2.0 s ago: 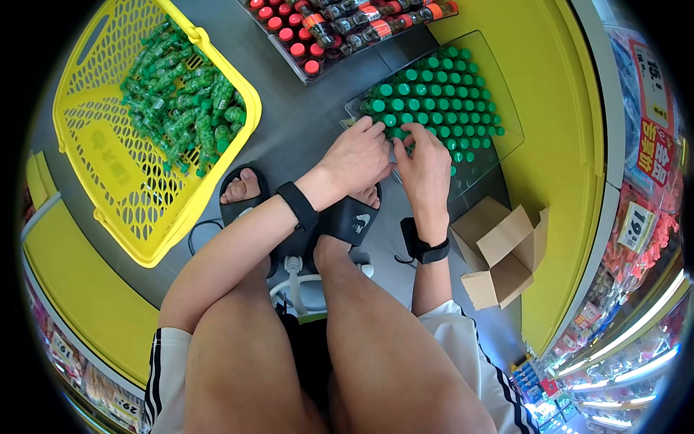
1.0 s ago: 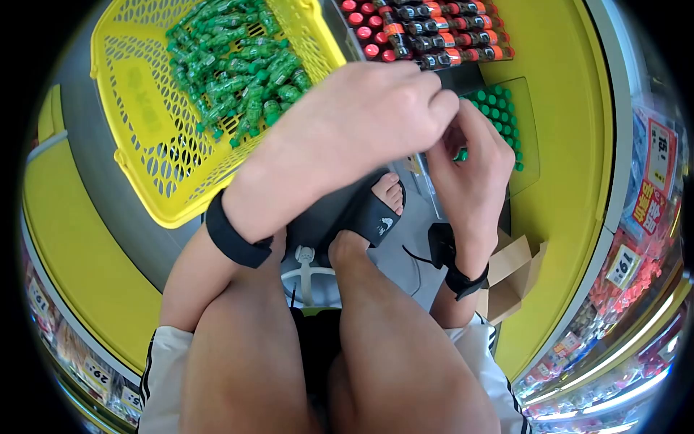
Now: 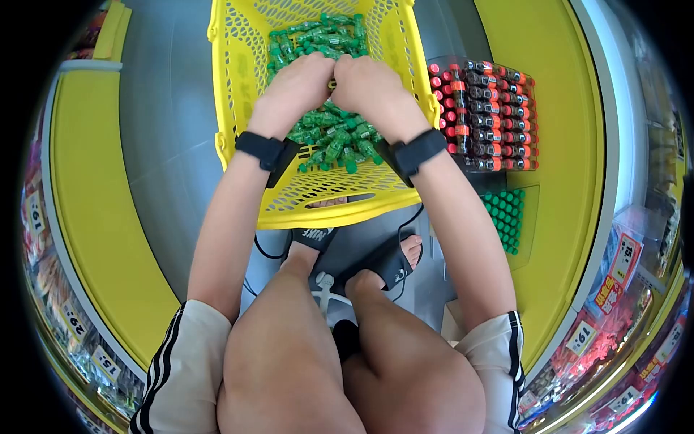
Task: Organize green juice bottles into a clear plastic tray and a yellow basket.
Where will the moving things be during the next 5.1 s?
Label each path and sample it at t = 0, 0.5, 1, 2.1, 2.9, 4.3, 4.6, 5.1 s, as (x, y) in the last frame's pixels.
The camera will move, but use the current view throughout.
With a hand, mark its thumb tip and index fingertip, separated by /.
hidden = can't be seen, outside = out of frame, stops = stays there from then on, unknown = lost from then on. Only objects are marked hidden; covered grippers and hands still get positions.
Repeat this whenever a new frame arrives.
small green bottle: hidden hidden (326, 76) (338, 73) (398, 122) (482, 267) (467, 255) (460, 241)
left hand: (321, 83)/(327, 74) (312, 78)/(315, 61) (315, 78)/(314, 68) (334, 83)/(331, 68) (383, 132)/(399, 104) (444, 257)/(469, 251) (431, 258)/(447, 250) (440, 256)/(439, 242)
right hand: (340, 84)/(345, 74) (346, 75)/(346, 69) (341, 80)/(344, 69) (343, 70)/(347, 67) (420, 142)/(426, 134) (482, 271)/(488, 268) (471, 258)/(476, 256) (463, 243)/(470, 239)

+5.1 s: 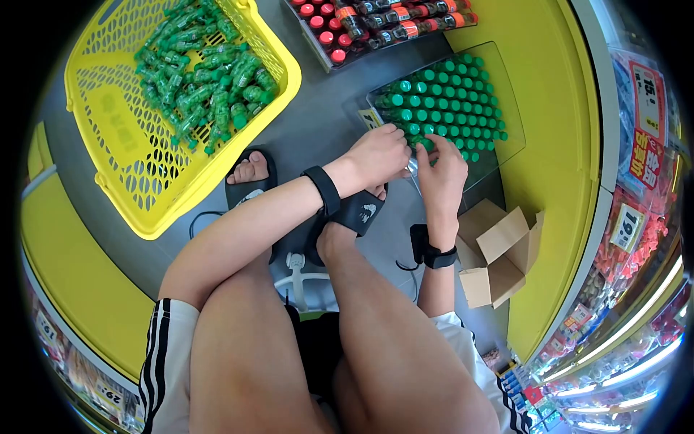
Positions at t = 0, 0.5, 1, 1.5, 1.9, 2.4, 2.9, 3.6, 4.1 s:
left hand: (403, 171)/(394, 155) (400, 167)/(394, 155) (399, 168)/(392, 160) (398, 168)/(395, 157) (394, 167)/(397, 154) (395, 162)/(397, 154) (348, 124)/(352, 112) (169, 65)/(171, 60) (179, 82)/(175, 69)
right hand: (420, 144)/(428, 135) (417, 146)/(426, 139) (416, 147)/(425, 138) (418, 148)/(427, 138) (419, 147)/(428, 140) (421, 143)/(429, 136) (380, 101)/(377, 79) (173, 63)/(175, 49) (195, 65)/(197, 62)

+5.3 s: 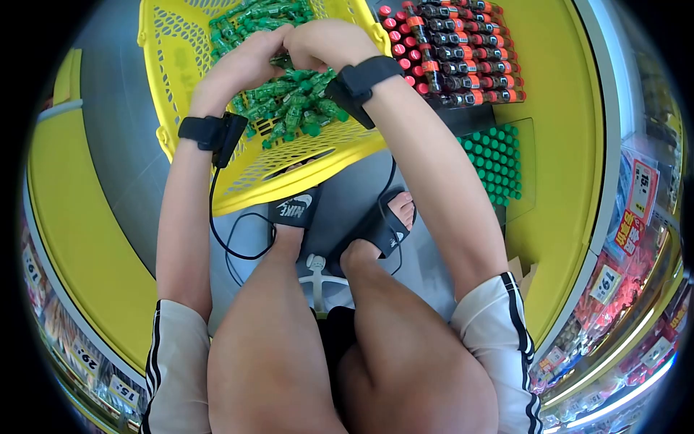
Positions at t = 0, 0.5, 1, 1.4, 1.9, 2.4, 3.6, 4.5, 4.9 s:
small green bottle: (283, 61) (337, 67) (491, 168) (505, 215) (471, 207) (455, 200) (453, 198) (460, 198) hidden
left hand: (285, 65)/(297, 36) (336, 75)/(361, 47) (462, 165)/(486, 150) (461, 208)/(497, 196) (442, 225)/(440, 211) (431, 217)/(433, 202) (433, 215)/(432, 203) (426, 210)/(439, 201) (443, 199)/(456, 192)
right hand: (312, 58)/(303, 55) (361, 96)/(366, 74) (482, 175)/(495, 167) (497, 218)/(505, 211) (474, 212)/(482, 208) (454, 203)/(463, 200) (453, 202)/(461, 197) (458, 200)/(469, 198) (477, 188)/(482, 185)

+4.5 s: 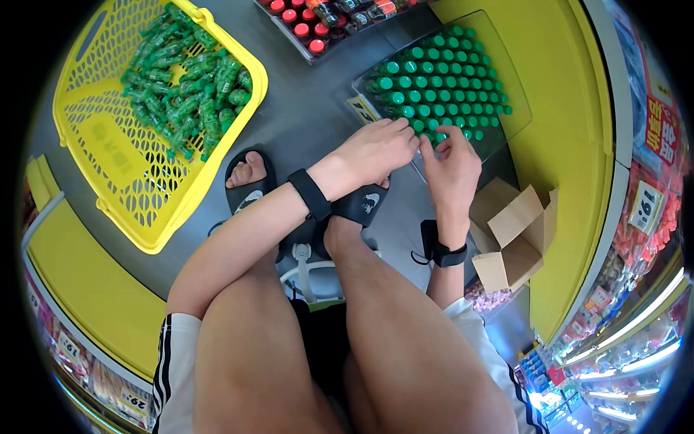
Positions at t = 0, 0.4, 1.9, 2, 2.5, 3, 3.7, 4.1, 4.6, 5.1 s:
small green bottle: hidden hidden hidden hidden hidden (183, 87) (184, 81) (186, 74) (258, 67) (430, 108)
left hand: (390, 162)/(402, 147) (376, 146)/(390, 130) (184, 88)/(183, 81) (192, 89)/(191, 83) (184, 98)/(181, 73) (179, 97)/(183, 72) (180, 74)/(183, 50) (180, 81)/(184, 48) (230, 82)/(231, 47) (377, 81)/(397, 64)
right hand: (424, 138)/(438, 131) (421, 115)/(426, 108) (188, 84)/(190, 80) (188, 85)/(190, 79) (188, 87)/(190, 81) (190, 82)/(186, 78) (156, 79)/(158, 68) (202, 78)/(205, 58) (316, 81)/(307, 52) (432, 127)/(444, 104)

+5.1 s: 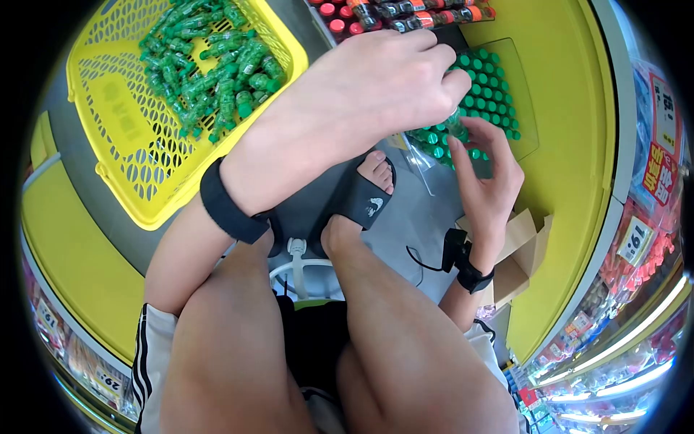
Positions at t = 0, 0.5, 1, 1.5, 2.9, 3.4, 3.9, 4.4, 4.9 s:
small green bottle: (454, 124) (463, 164) (444, 168) (440, 161) (436, 160) (437, 159) (436, 159) (437, 161) hidden
left hand: (411, 90)/(434, 77) (413, 160)/(436, 145) (409, 179)/(416, 172) (405, 180)/(418, 163) (411, 180)/(417, 165) (410, 181)/(415, 165) (408, 180)/(416, 165) (398, 178)/(413, 166) (380, 155)/(391, 136)
right hand: (450, 141)/(465, 121) (465, 177)/(478, 167) (448, 175)/(457, 168) (443, 170)/(451, 160) (437, 166)/(446, 160) (437, 164)/(448, 159) (441, 166)/(450, 162) (461, 158)/(463, 158) (426, 122)/(416, 101)

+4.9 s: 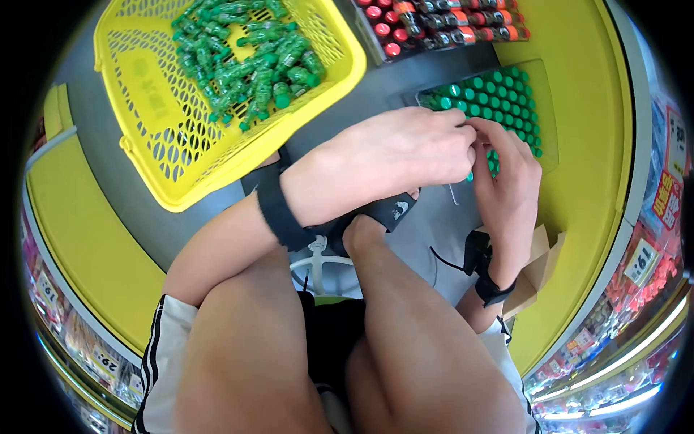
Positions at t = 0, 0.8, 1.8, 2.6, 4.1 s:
small green bottle: hidden hidden hidden (243, 42) (479, 152)
left hand: (430, 165)/(442, 148) (214, 32)/(224, 16) (237, 77)/(238, 60) (223, 71)/(238, 51) (430, 165)/(462, 126)
right hand: (475, 140)/(471, 120) (231, 44)/(241, 34) (261, 56)/(264, 54) (265, 53)/(270, 40) (479, 163)/(483, 147)

